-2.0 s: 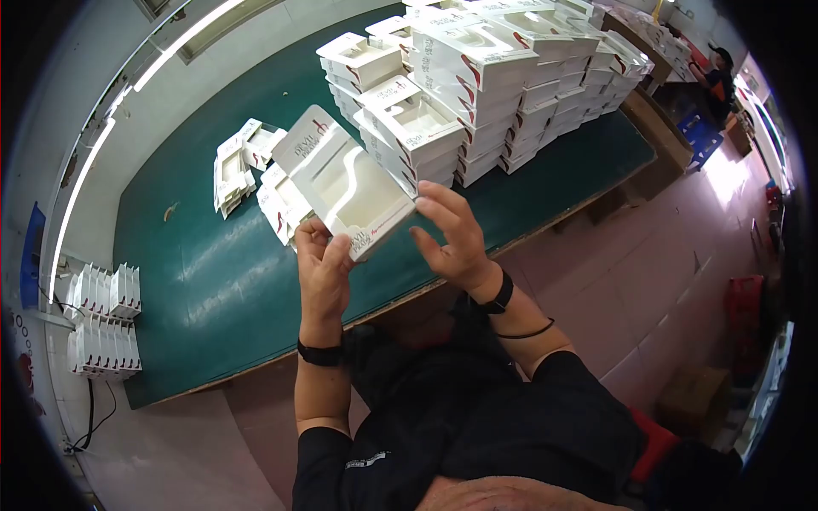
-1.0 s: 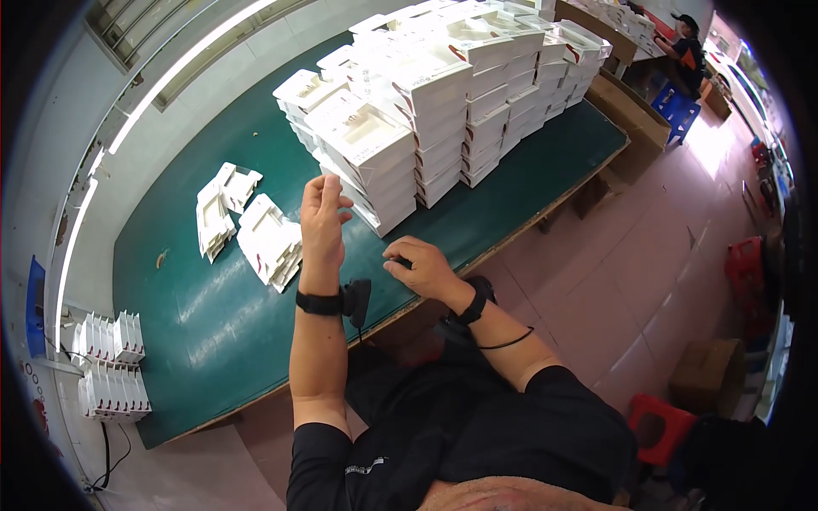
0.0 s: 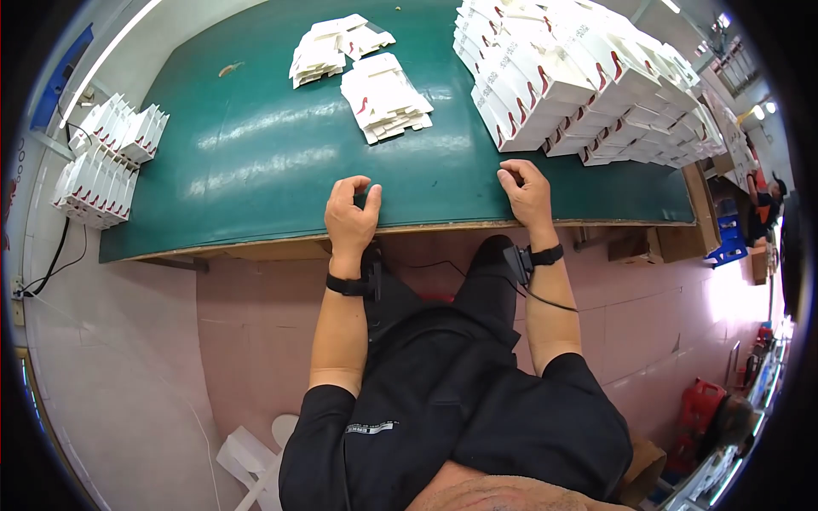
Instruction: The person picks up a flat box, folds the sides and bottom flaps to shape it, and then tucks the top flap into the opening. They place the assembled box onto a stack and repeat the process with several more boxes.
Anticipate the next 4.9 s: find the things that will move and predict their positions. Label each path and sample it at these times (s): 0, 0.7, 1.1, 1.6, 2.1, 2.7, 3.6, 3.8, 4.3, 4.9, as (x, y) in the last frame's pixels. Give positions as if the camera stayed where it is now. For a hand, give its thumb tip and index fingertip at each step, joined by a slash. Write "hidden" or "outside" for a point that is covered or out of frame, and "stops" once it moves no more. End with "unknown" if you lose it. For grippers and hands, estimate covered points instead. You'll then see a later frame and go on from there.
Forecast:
white window box with red shoe print: (383, 95) (383, 95) (383, 95) (381, 96) (388, 109) (400, 150) (409, 157) (412, 156) (414, 157) (422, 158)
left hand: (377, 188)/(366, 184) (372, 187)/(362, 182) (363, 139)/(349, 128) (369, 126)/(361, 122) (368, 160)/(354, 134) (368, 167)/(373, 149) (407, 180)/(359, 138) (396, 177)/(357, 134) (390, 180)/(363, 130) (401, 184)/(391, 133)
right hand: (502, 174)/(504, 168) (492, 173)/(494, 166) (423, 128)/(430, 115) (408, 111)/(419, 101) (430, 124)/(432, 120) (457, 147)/(451, 139) (413, 177)/(433, 114) (417, 177)/(431, 117) (434, 166)/(450, 106) (440, 165)/(446, 132)

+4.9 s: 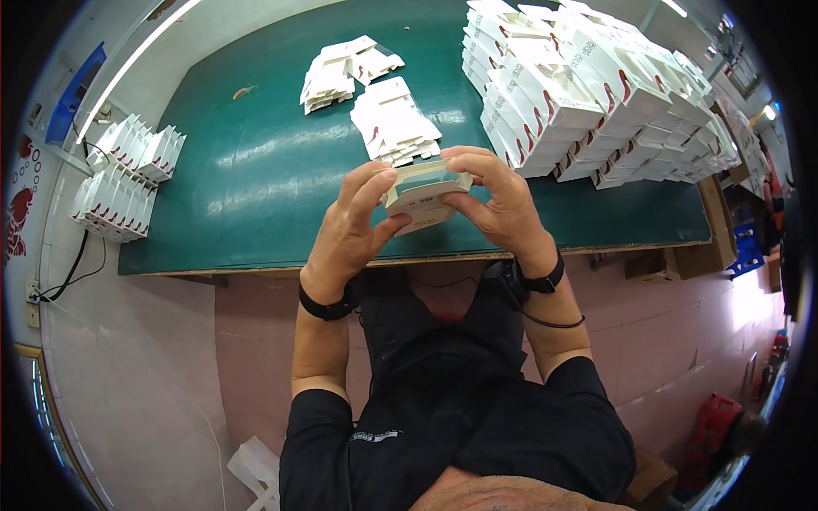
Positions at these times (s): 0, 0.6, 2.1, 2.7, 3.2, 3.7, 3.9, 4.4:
left hand: (407, 218)/(393, 171) (409, 220)/(371, 178) (413, 219)/(428, 188) (414, 215)/(407, 192) (407, 208)/(401, 176) (416, 212)/(404, 174) (420, 215)/(413, 182) (420, 216)/(408, 177)
right hand: (444, 200)/(449, 167) (451, 195)/(460, 154) (457, 196)/(456, 182) (457, 192)/(455, 182) (453, 198)/(449, 161) (449, 206)/(445, 171) stops

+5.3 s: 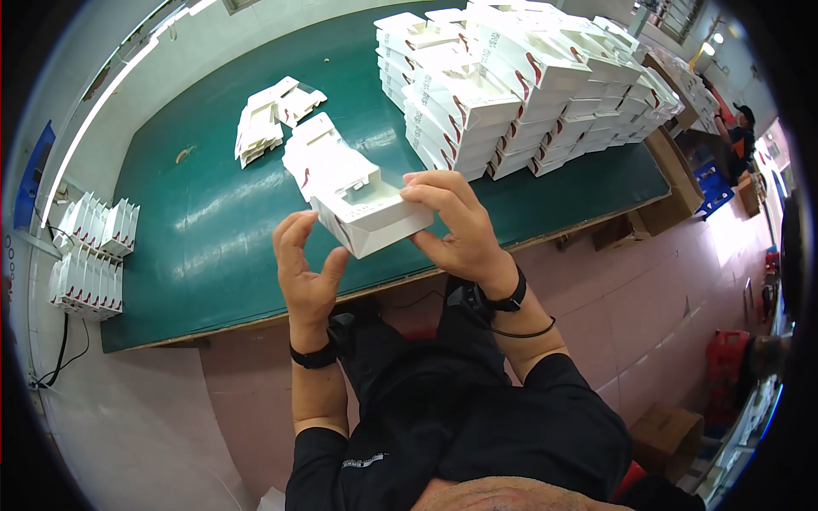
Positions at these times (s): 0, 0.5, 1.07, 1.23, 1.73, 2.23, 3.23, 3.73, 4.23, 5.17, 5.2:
white window box with red shoe print: (368, 212) (383, 172) (437, 64) (457, 64) (476, 66) stops
white window box with red shoe print: (322, 153) (322, 153) (322, 153) (322, 153) (322, 153) (322, 153) (322, 153) (315, 158) (319, 164) (333, 215) (335, 215)
left hand: (347, 245)/(311, 213) (352, 203)/(348, 196) (405, 73)/(393, 80) (429, 66)/(415, 75) (424, 112)/(418, 110) (326, 211)/(309, 200) (337, 212)/(317, 199) (335, 210)/(316, 198) (329, 212)/(306, 192) (352, 233)/(339, 207) (354, 233)/(339, 205)
right hand: (414, 228)/(404, 197) (426, 214)/(428, 197) (422, 235)/(425, 219) stops

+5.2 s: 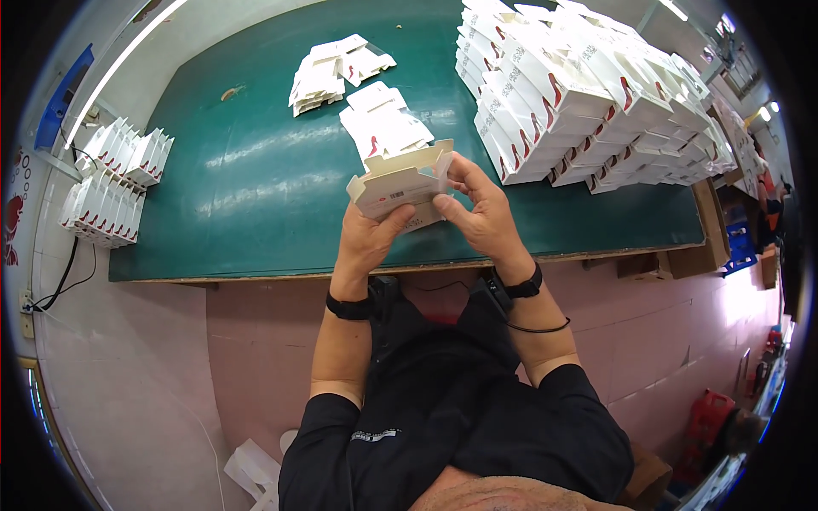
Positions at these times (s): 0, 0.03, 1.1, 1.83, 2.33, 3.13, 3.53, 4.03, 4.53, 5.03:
white window box with red shoe print: (403, 187) (404, 187) (425, 204) (427, 209) (426, 216) (431, 224) stops
left hand: (410, 208)/(400, 177) (412, 208)/(400, 175) (400, 223)/(371, 169) (403, 228)/(373, 192) (406, 236)/(371, 200) (403, 240)/(411, 207) (410, 239)/(419, 215) (414, 232)/(410, 201) (417, 232)/(403, 188) (417, 234)/(406, 203)
right hand: (436, 196)/(441, 154) (436, 198)/(440, 155) (443, 214)/(444, 167) (451, 204)/(464, 170) (453, 208)/(466, 170) (453, 212)/(457, 176) (448, 217)/(446, 203) (443, 221)/(438, 182) (438, 226)/(439, 179) (441, 229)/(444, 200)

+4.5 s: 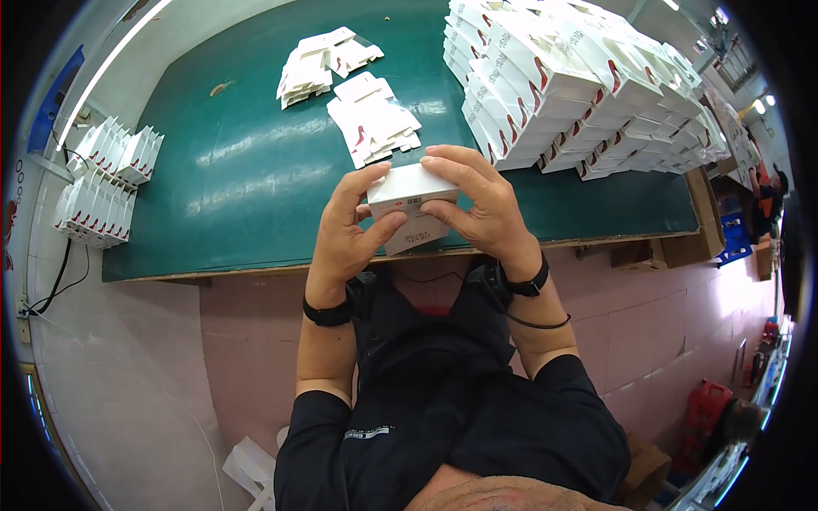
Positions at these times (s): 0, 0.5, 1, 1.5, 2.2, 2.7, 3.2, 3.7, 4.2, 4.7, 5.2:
white window box with red shoe print: (413, 206) (414, 208) (416, 206) (424, 201) (456, 162) (441, 135) (448, 35) (550, 30) (567, 34) stops
left hand: (403, 218)/(389, 173) (404, 220)/(392, 188) (404, 220)/(390, 183) (400, 218)/(379, 170) (385, 207)/(368, 174) (388, 164)/(389, 161) (398, 51)/(400, 54) (499, 16)/(490, 28) (509, 33)/(497, 39) (464, 60)/(456, 57) (348, 150)/(338, 143)
right hand: (424, 211)/(425, 163) (427, 214)/(430, 184) (429, 209)/(434, 176) (437, 208)/(445, 155) (480, 203)/(486, 174) (472, 195)/(474, 181) (473, 219)/(479, 204) (471, 219)/(477, 207) (465, 216)/(472, 208) (464, 220)/(471, 208) (457, 200)/(461, 180)

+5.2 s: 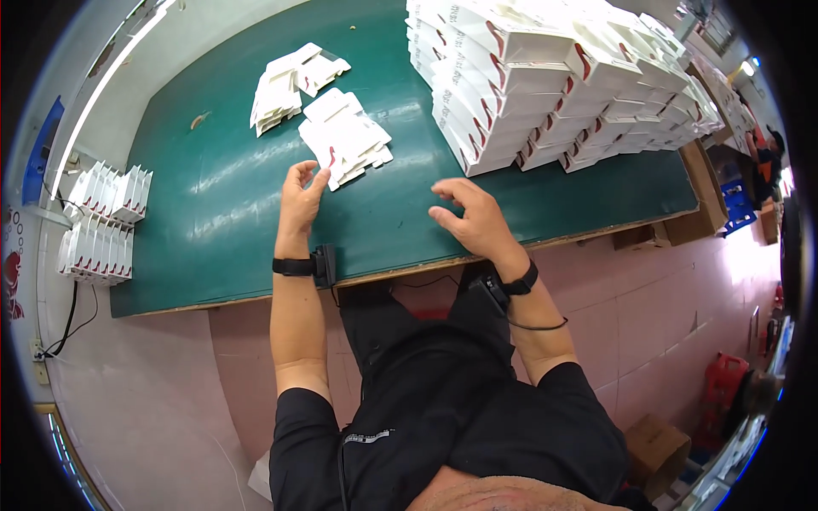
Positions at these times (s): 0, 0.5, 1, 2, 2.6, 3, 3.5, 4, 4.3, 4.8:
white window box with red shoe print: (344, 137) (344, 137) (350, 134) (364, 187) (381, 194) (384, 197) (387, 197) (384, 201) stops
left hand: (324, 171)/(315, 164) (346, 178)/(331, 169) (343, 180)/(329, 166) (356, 204)/(346, 173) (370, 207)/(331, 164) (366, 205)/(345, 172) (370, 212)/(324, 165) (377, 231)/(315, 163) (375, 232)/(333, 176) (375, 227)/(327, 189)
right hand: (435, 212)/(437, 190) (379, 152)/(389, 130) (373, 139)/(376, 129) (396, 189)/(395, 151) (392, 201)/(396, 157) (394, 201)/(393, 165) (400, 194)/(399, 159) (406, 191)/(403, 151) (397, 203)/(395, 160) (405, 203)/(408, 167)

